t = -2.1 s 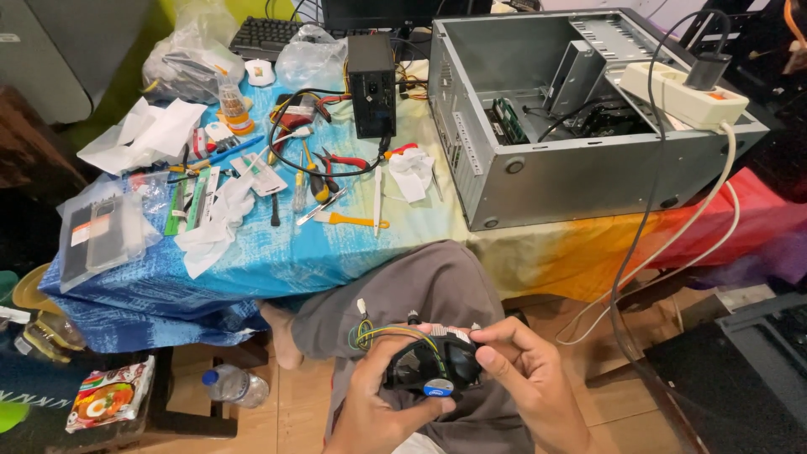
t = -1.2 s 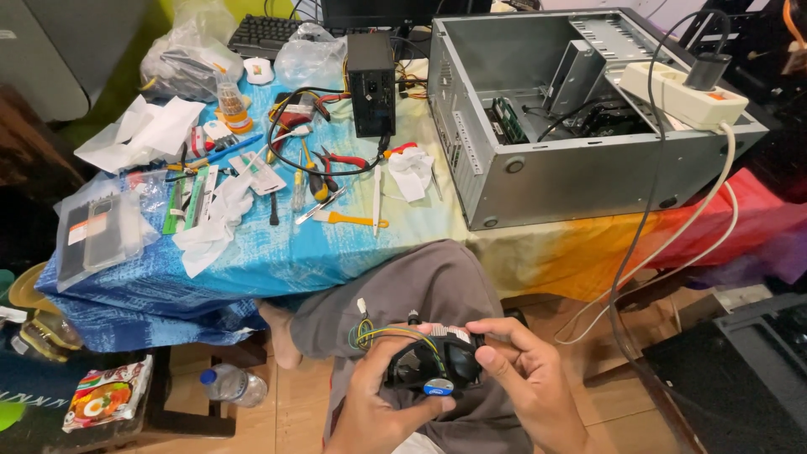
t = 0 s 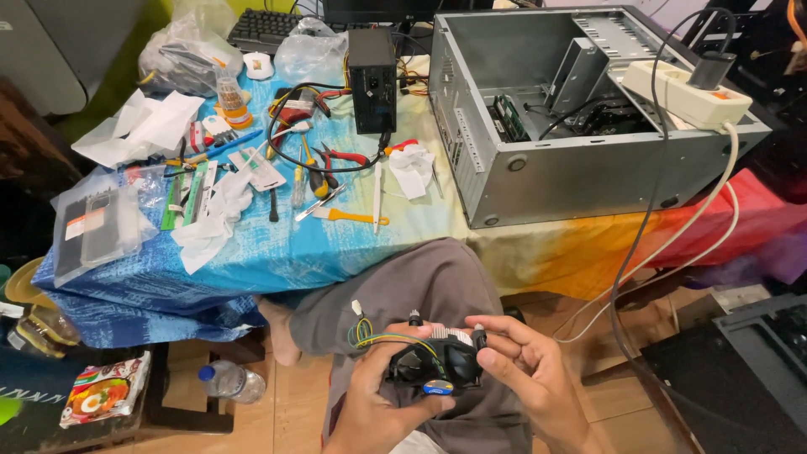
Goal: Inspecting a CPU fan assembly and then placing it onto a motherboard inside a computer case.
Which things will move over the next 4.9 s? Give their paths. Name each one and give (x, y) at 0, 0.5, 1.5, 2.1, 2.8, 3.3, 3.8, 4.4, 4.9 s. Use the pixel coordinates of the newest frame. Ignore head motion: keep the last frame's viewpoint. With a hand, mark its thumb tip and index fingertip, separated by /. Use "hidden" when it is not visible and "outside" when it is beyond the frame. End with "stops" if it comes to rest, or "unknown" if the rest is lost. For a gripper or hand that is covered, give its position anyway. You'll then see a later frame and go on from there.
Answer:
right hand: (481, 353)/(465, 323) (482, 354)/(468, 326) (481, 334)/(470, 321) (485, 337)/(480, 330) (496, 337)/(470, 322) (477, 341)/(467, 324) (474, 340)/(464, 304) (481, 335)/(465, 325) (486, 336)/(473, 331)

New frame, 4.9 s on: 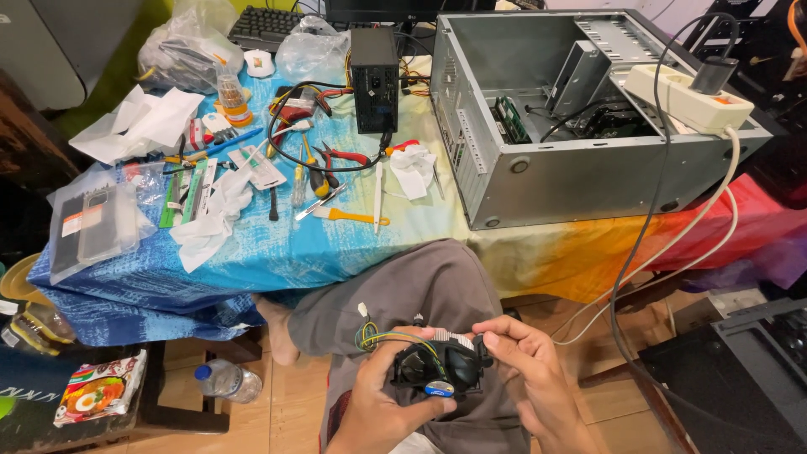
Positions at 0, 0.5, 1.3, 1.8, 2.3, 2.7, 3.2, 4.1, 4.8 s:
black CPU cooler fan with heatsink: (438, 364) (433, 360) (435, 359) (432, 358) (427, 356) stops
left hand: (456, 399)/(432, 342) (451, 397)/(427, 343) (452, 393)/(424, 336) (452, 393)/(423, 331) (449, 387)/(424, 329) stops
right hand: (488, 337)/(474, 333) (484, 339)/(467, 326) (490, 347)/(466, 322) (480, 358)/(464, 321) (472, 345)/(459, 316) (469, 344)/(459, 309) (469, 344)/(466, 332) (468, 340)/(461, 322) (465, 340)/(457, 322)

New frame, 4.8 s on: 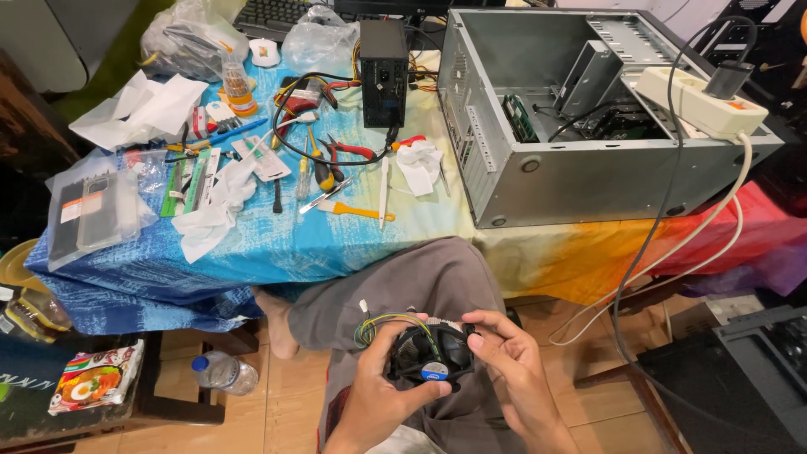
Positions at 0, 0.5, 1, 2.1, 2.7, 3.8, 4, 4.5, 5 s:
black CPU cooler fan with heatsink: (430, 354) (429, 353) (429, 351) (451, 352) stops
left hand: (451, 385)/(426, 325) (448, 379)/(426, 321) (449, 376)/(425, 324) (422, 346)/(429, 314) (415, 336)/(423, 314) stops
right hand: (472, 339)/(464, 321) (469, 335)/(459, 321) (466, 332)/(455, 319) (491, 323)/(473, 305) (477, 333)/(471, 321) (480, 331)/(469, 319) stops

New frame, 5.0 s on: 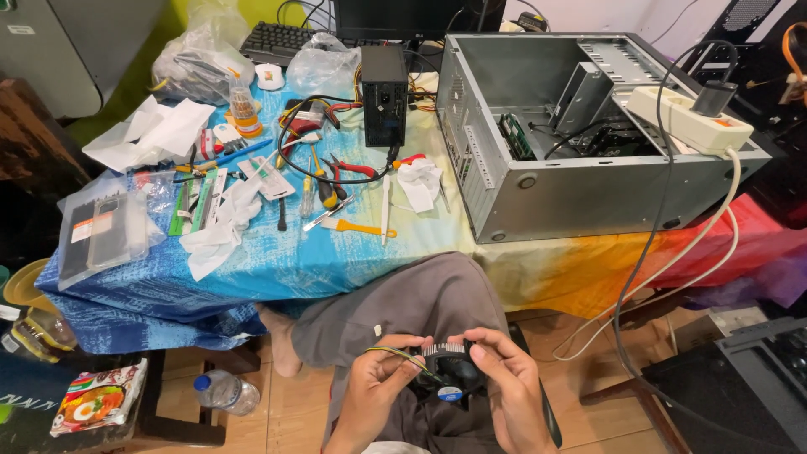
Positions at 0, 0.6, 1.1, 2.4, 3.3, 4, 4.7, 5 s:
black CPU cooler fan with heatsink: (446, 370) (449, 368) (461, 364) (493, 313) (384, 178) (400, 195) stops
left hand: (419, 356)/(426, 342) (423, 361)/(426, 332) (455, 396)/(444, 331) (453, 323)/(453, 312) (331, 181)/(351, 195) (360, 189)/(369, 189) (370, 202)/(370, 180) (382, 207)/(376, 181)
right hand: (477, 346)/(465, 338) (480, 344)/(468, 332) (501, 338)/(486, 324) (541, 301)/(527, 272) (388, 182)/(401, 150) (415, 195)/(416, 171) (420, 196)/(424, 181) (427, 200)/(433, 185)

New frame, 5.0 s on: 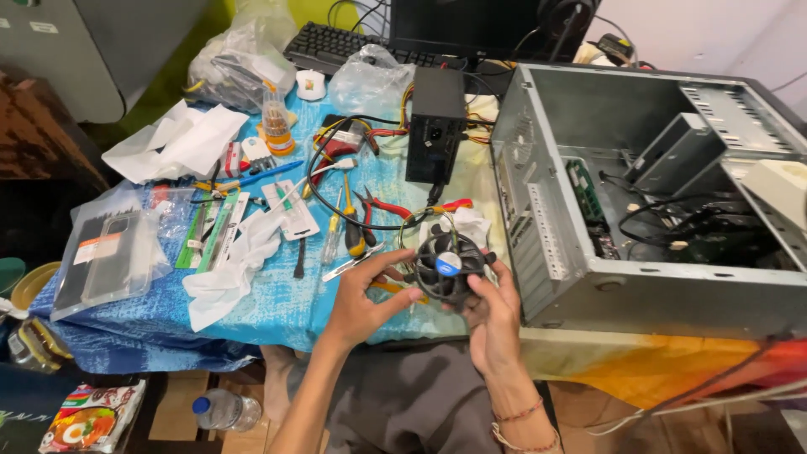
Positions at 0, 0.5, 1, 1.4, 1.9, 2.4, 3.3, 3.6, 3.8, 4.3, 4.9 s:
black CPU cooler fan with heatsink: (449, 267) (527, 250) (692, 255) (681, 181) (636, 143) (632, 150) (622, 108) (621, 90) (611, 97) (606, 109) (602, 83)
left hand: (419, 291)/(416, 253) (536, 304)/(494, 194) (651, 308)/(656, 177) (654, 241)/(669, 128) (621, 187)/(632, 116) (612, 189)/(631, 125) (613, 103)/(631, 70) (606, 95)/(614, 86) (603, 100)/(615, 86) (580, 151)/(583, 106) (598, 116)/(577, 63)
right hand: (473, 278)/(482, 257) (570, 286)/(577, 251) (696, 317)/(777, 205) (646, 239)/(688, 131) (617, 194)/(632, 131) (611, 193)/(635, 142) (598, 129)/(612, 114) (601, 105)/(624, 125) (603, 103)/(615, 125) (599, 107)/(603, 111) (634, 177)/(644, 186)

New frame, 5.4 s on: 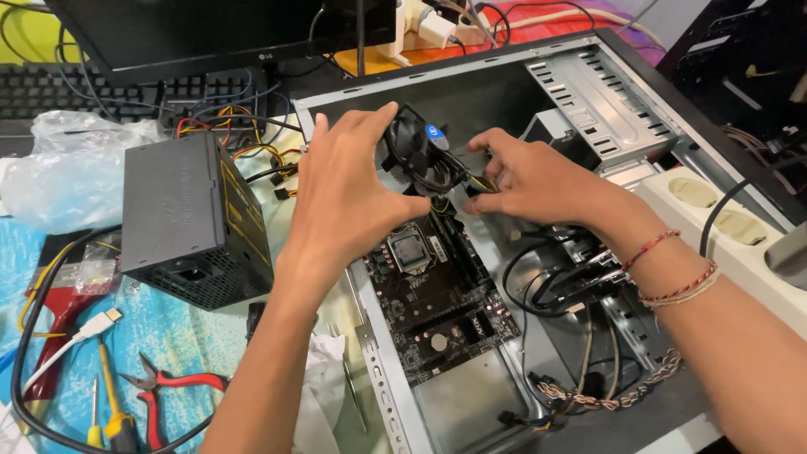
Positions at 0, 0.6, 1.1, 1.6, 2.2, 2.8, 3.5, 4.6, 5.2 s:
black CPU cooler fan with heatsink: (421, 151) (150, 349) outside outside outside stops
left hand: (428, 205)/(392, 104) outside/(71, 396) outside outside outside outside outside outside outside
right hand: (467, 209)/(470, 151) outside/(115, 379) outside outside outside outside outside outside outside

